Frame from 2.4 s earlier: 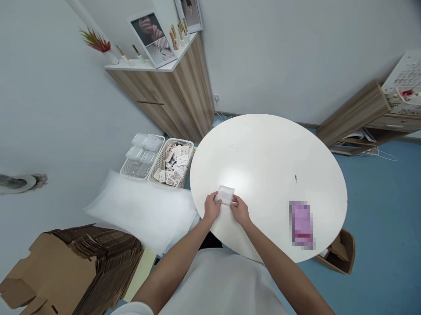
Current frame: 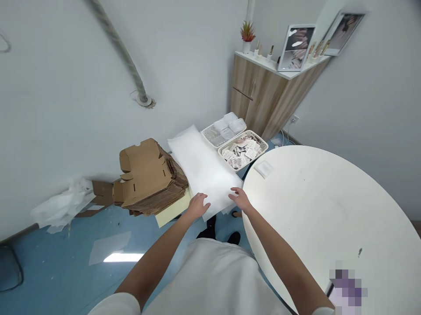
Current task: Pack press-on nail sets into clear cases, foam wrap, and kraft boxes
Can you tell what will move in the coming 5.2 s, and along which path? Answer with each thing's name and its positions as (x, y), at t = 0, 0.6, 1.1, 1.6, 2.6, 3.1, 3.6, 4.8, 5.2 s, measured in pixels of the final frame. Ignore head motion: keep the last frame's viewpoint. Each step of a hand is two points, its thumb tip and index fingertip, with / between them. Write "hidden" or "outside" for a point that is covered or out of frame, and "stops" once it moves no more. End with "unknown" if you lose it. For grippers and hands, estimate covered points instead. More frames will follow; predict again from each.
kraft cardboard mailer box: (145, 172) (145, 172) (145, 172) (145, 176) (142, 168) (177, 160) (281, 216) (292, 228) (294, 228)
left hand: (209, 204)/(208, 197) (212, 181)/(213, 173) (199, 171)/(198, 163) (152, 195)/(150, 192) (140, 198)/(141, 187) (139, 183)/(142, 178) (253, 211)/(261, 200) (270, 251)/(280, 246) (270, 236)/(276, 236)
right hand: (230, 195)/(231, 190) (229, 172)/(231, 169) (203, 169)/(202, 164) (165, 177)/(165, 172) (150, 174)/(152, 165) (197, 178)/(198, 168) (309, 260)/(303, 248) (313, 250)/(316, 243) (308, 242)/(314, 234)

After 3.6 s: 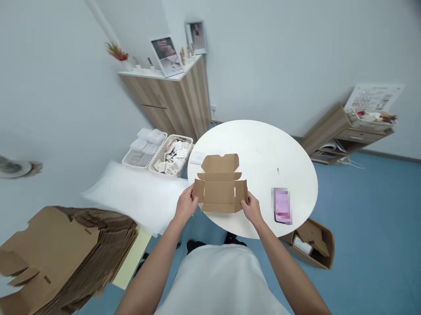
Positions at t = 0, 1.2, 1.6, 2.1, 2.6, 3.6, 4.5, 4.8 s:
kraft cardboard mailer box: (220, 186) (236, 187) (239, 186) (236, 185) (236, 187) (232, 188) stops
left hand: (193, 198)/(196, 185) (229, 216)/(234, 207) (225, 206)/(230, 202) (222, 203)/(228, 202) (223, 204)/(231, 190) (224, 207)/(231, 185) (210, 199)/(214, 184) (211, 194)/(214, 180)
right hand: (243, 201)/(239, 196) (252, 191)/(252, 185) (249, 189)/(251, 181) (249, 184)/(249, 178) (251, 197)/(247, 187) (230, 214)/(235, 189) (231, 210)/(235, 186) (230, 208)/(236, 185)

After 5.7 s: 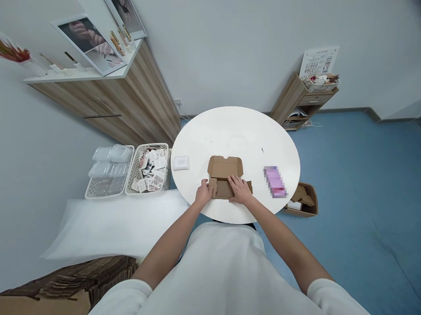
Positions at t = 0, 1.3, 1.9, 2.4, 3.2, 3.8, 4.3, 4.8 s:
left hand: (212, 187)/(208, 181) (213, 180)/(211, 183) (211, 184)/(211, 184) (218, 196)/(211, 177) (219, 197)/(213, 173) (221, 198)/(215, 174) (222, 198)/(215, 174) (225, 201)/(220, 176)
right hand: (230, 201)/(228, 177) (228, 199)/(228, 188) (230, 202)/(227, 183) (229, 199)/(228, 180) (248, 187)/(252, 179) (245, 191)/(245, 173) (238, 184)/(239, 174) (243, 188)/(244, 187)

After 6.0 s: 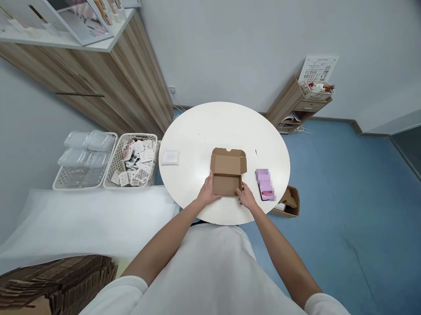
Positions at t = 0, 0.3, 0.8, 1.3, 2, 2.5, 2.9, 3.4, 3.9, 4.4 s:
small foam-wrapped nail case: (170, 157) (170, 157) (170, 157) (170, 157) (171, 158) (173, 161) (215, 166) (231, 183) stops
left hand: (223, 199)/(212, 172) (227, 198)/(211, 175) (221, 200)/(204, 181) (183, 186)/(176, 181) (165, 160)/(164, 155) (170, 164)/(167, 158) (210, 172)/(207, 164) (224, 186)/(223, 182) (223, 187)/(222, 187) (218, 181)/(217, 178)
right hand: (238, 190)/(241, 183) (240, 188)/(243, 181) (244, 190)/(245, 183) (222, 189)/(221, 177) (178, 159)/(181, 157) (182, 165)/(184, 161) (223, 172)/(224, 167) (237, 188)/(235, 186) (233, 189)/(231, 185) (244, 183)/(243, 177)

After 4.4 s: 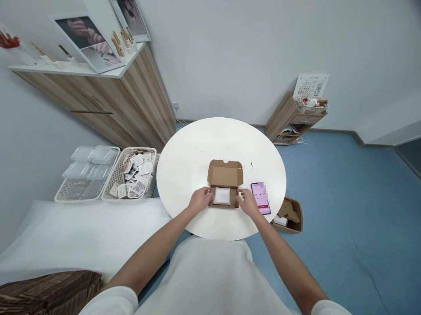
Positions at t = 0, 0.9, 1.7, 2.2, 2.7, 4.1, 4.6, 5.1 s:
kraft cardboard mailer box: (225, 185) (224, 178) (224, 187) (224, 193) (224, 196) (224, 197) (221, 190) (221, 192)
left hand: (212, 193)/(211, 190) (207, 170)/(208, 169) (208, 185)/(212, 173) (207, 195)/(214, 185) (202, 202)/(211, 189) (212, 208)/(211, 190) (209, 194)/(206, 182) (207, 195)/(208, 182)
right hand: (237, 195)/(237, 189) (237, 168)/(235, 166) (239, 189)/(237, 183) (240, 198)/(234, 186) (248, 206)/(238, 189) (239, 206)/(238, 193) (238, 195)/(237, 186) (239, 191)/(236, 186)

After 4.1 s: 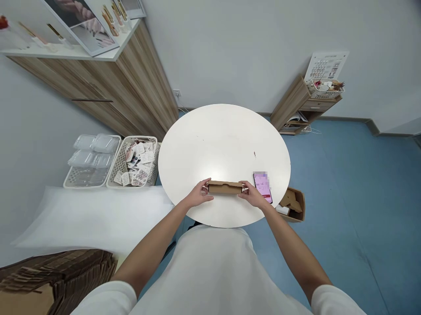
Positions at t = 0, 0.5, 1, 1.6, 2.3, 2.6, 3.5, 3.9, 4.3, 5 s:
left hand: (213, 197)/(212, 180) (210, 184)/(208, 172) (208, 184)/(209, 172) (207, 185)/(209, 176) (207, 184)/(209, 178) (207, 187)/(206, 175) (203, 185)/(207, 179) (203, 192)/(207, 183) (205, 195)/(207, 182) (205, 188)/(209, 178)
right hand: (240, 196)/(239, 183) (240, 186)/(238, 177) (240, 182)/(238, 176) (239, 183)/(236, 179) stops

